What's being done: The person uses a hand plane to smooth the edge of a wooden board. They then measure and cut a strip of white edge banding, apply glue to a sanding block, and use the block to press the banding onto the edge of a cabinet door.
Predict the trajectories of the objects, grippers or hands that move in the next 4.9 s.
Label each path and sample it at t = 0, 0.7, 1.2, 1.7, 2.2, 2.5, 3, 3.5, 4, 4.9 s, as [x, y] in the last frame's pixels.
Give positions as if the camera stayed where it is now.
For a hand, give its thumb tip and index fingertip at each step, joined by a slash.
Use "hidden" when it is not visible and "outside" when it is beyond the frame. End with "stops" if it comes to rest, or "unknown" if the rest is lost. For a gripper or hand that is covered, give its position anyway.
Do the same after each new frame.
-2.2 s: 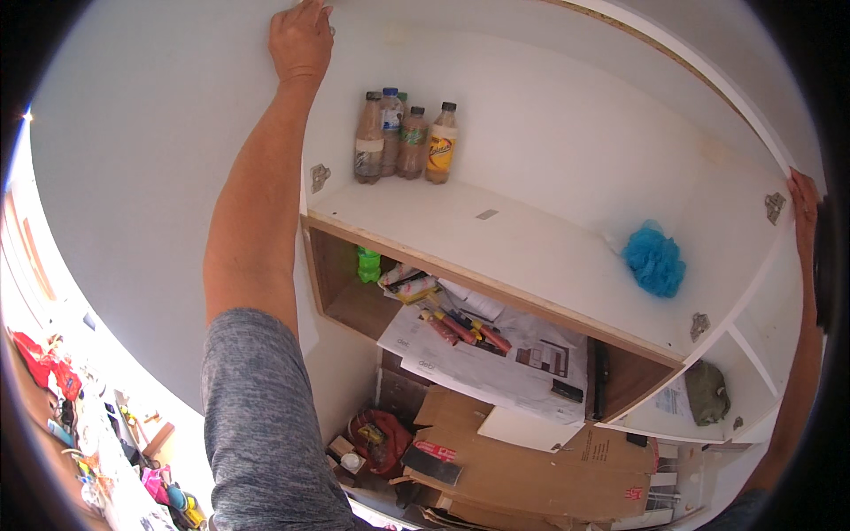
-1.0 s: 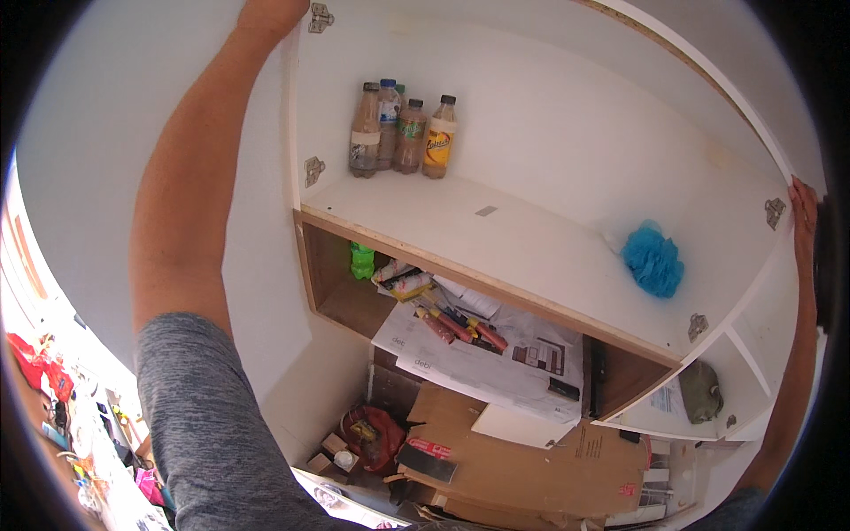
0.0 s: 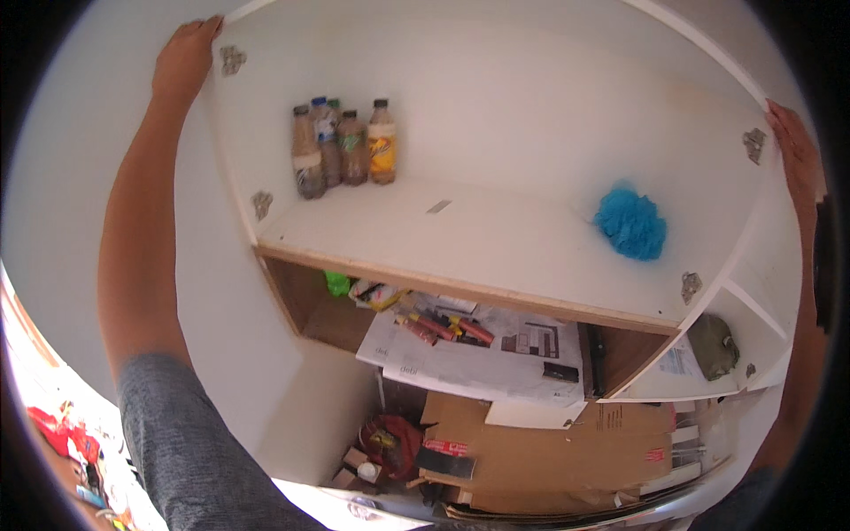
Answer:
white edge banding strip: [644, 5] outside outside outside outside outside outside [562, 63] outside [523, 511]
left hand: [205, 39]/[216, 20] [223, 51]/[222, 23] [232, 59]/[234, 22] [236, 58]/[228, 26] [250, 54]/[252, 15] [216, 65]/[227, 28] [219, 32]/[220, 22] [193, 109]/[200, 79] [311, 485]/[313, 480] [387, 517]/[385, 513]
right hand: [775, 117]/[773, 101] [773, 120]/[773, 112] [777, 120]/[774, 104] [781, 122]/[780, 108] [789, 141]/[789, 130] [765, 121]/[762, 100] [749, 107]/[752, 93] [795, 211]/[796, 202] [624, 501]/[627, 498] [630, 495]/[633, 493]

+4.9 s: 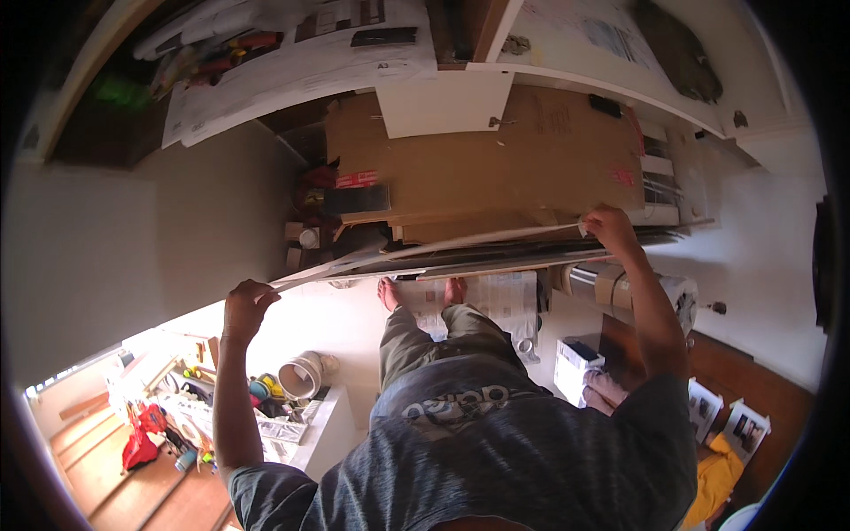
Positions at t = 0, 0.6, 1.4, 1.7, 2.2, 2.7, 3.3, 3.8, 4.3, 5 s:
white edge banding strip: [425, 247] [367, 321] [353, 373] [353, 356] [327, 372] [346, 422] [296, 478] [281, 459] [262, 458] [243, 410]
left hand: [275, 297]/[271, 294] [221, 448]/[213, 429] [249, 424]/[249, 396] [245, 418]/[245, 403] [302, 400]/[302, 383] [330, 446]/[329, 434] [293, 469]/[292, 462] [279, 471]/[277, 467] [259, 451]/[258, 450] [234, 395]/[234, 393]
right hand: [585, 227]/[588, 224] [526, 205]/[523, 203] [469, 278]/[474, 280] [487, 278]/[491, 278] [476, 272]/[479, 273] [400, 303]/[403, 301] [344, 337]/[342, 321] [284, 279]/[282, 269] [205, 328]/[200, 322] [282, 323]/[289, 310]

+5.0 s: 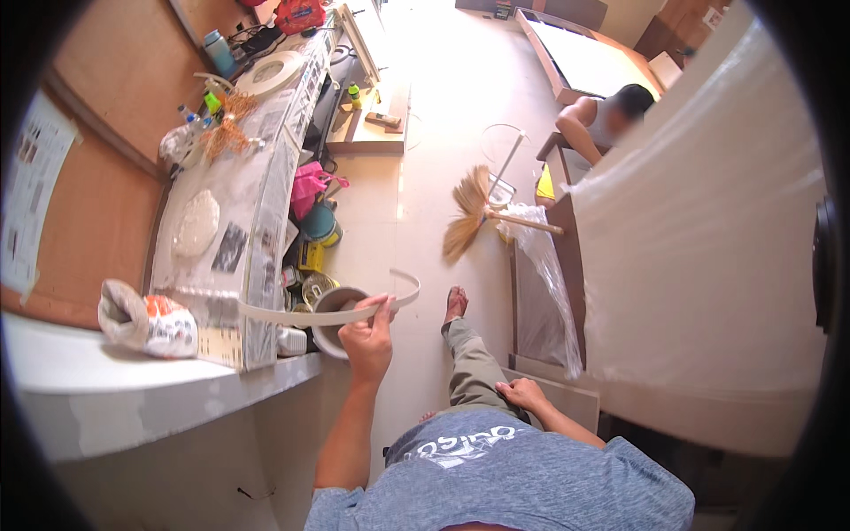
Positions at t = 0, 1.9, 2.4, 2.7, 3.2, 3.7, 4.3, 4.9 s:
white edge banding strip: [339, 317] [373, 94] [385, 97] [385, 101] stops
yellow pencil: hidden hidden [410, 58] [411, 86] [404, 97] stops
left hand: [386, 302]/[387, 297] [375, 110]/[376, 110] [387, 104]/[387, 105] [389, 114]/[388, 115] stops
right hand: [497, 385]/[510, 390] [372, 108]/[370, 107] [414, 58]/[409, 67] [404, 94]/[404, 96] [398, 109]/[402, 110] stops

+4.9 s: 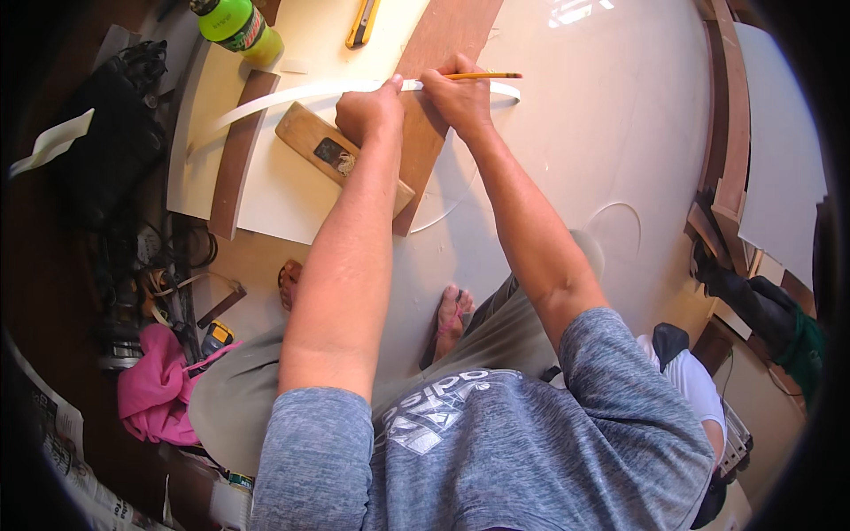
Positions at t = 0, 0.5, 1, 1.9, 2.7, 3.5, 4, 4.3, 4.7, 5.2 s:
white edge banding strip: [359, 86] [319, 82] [263, 213] [303, 147] [276, 130] stops
yellow pencil: [471, 76] [456, 79] [408, 121] outside [298, 41] stops
brown glue-stained laminate scrap: outside outside outside outside outside outside outside outside [153, 106] [181, 158]
left hand: [397, 84]/[383, 96] [380, 62]/[381, 67] [249, 184]/[253, 183] [287, 135]/[294, 136] [202, 191]/[186, 192] [227, 45]/[213, 40] [221, 40]/[214, 39] [182, 49]/[185, 47] [151, 155]/[153, 148] [178, 209]/[174, 197]
right hand: [426, 71]/[439, 82] [465, 59]/[455, 58] [408, 80]/[399, 75] [351, 16]/[354, 14] [385, 26]/[392, 25] [407, 64]/[414, 69] [405, 68]/[414, 70] [405, 69]/[416, 70] [404, 63]/[414, 67] [260, 66]/[306, 10]

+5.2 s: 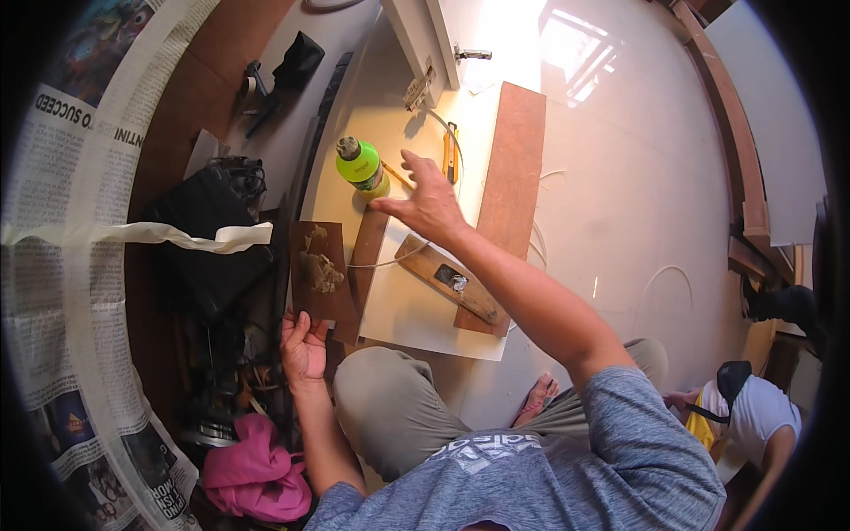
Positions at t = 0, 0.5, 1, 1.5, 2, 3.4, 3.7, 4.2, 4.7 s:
brown glue-stained laminate scrap: [320, 273] [336, 275] [552, 223] [565, 232] [543, 217] [523, 196] [510, 194] [493, 187] [481, 189]
green Mountain Dew bottle: [363, 169] [434, 118] [645, 216] [640, 217] [620, 202] [601, 173] [586, 165] [559, 148] [553, 136]
left hand: [301, 315]/[296, 305] [306, 305]/[305, 286] [495, 230]/[485, 200] [526, 233]/[518, 206] [514, 222]/[507, 194] [497, 209]/[490, 186] [484, 207]/[476, 183] [467, 204]/[462, 179] [451, 204]/[444, 180]
right hand: [379, 202]/[408, 154] [409, 145]/[427, 116] [666, 250]/[663, 192] [672, 241]/[661, 196] [659, 207]/[647, 186] [650, 170]/[633, 148] [642, 158]/[622, 139] [618, 152]/[595, 122] [604, 123]/[582, 109]

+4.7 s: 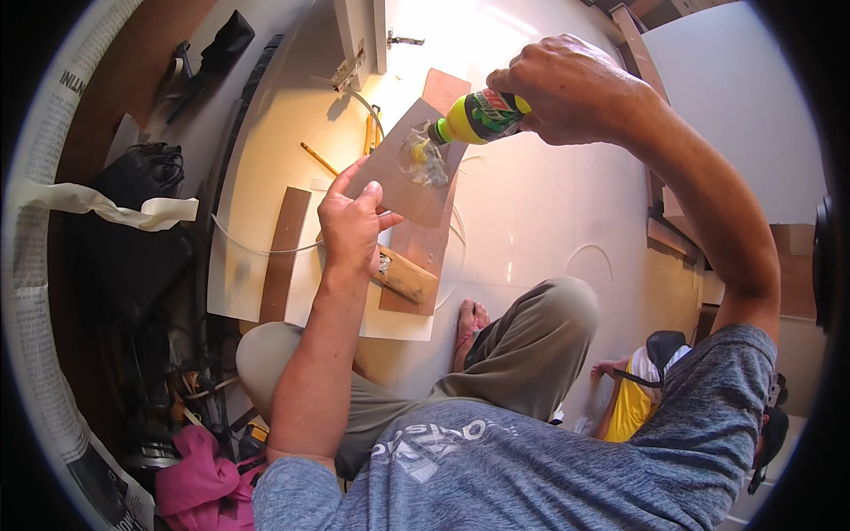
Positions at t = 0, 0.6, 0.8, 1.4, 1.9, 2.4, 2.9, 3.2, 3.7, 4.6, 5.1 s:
brown glue-stained laminate scrap: [412, 165] [382, 159] [378, 157] [348, 154] [348, 160] [345, 154] [340, 159] stops
green Mountain Dew bottle: [485, 115] [445, 103] [441, 104] [444, 109] [444, 100] [429, 123] [455, 55] [479, 14] [411, 112] [400, 85] [409, 80]
left hand: [377, 183]/[369, 161] [347, 183]/[338, 159] [347, 182]/[336, 158] [312, 193]/[298, 173] [315, 196]/[299, 177] [314, 190]/[299, 169] [312, 192]/[295, 175] [312, 193]/[296, 177] [312, 186]/[297, 168] stops
right hand: [535, 106]/[514, 93] [492, 95]/[469, 73] [490, 90]/[468, 76] [476, 130]/[457, 87] [464, 141]/[451, 87] [465, 146]/[443, 101] [501, 95]/[465, 25] [506, 72]/outside [446, 122]/[424, 90] [434, 74]/[401, 54] [443, 72]/[413, 52]

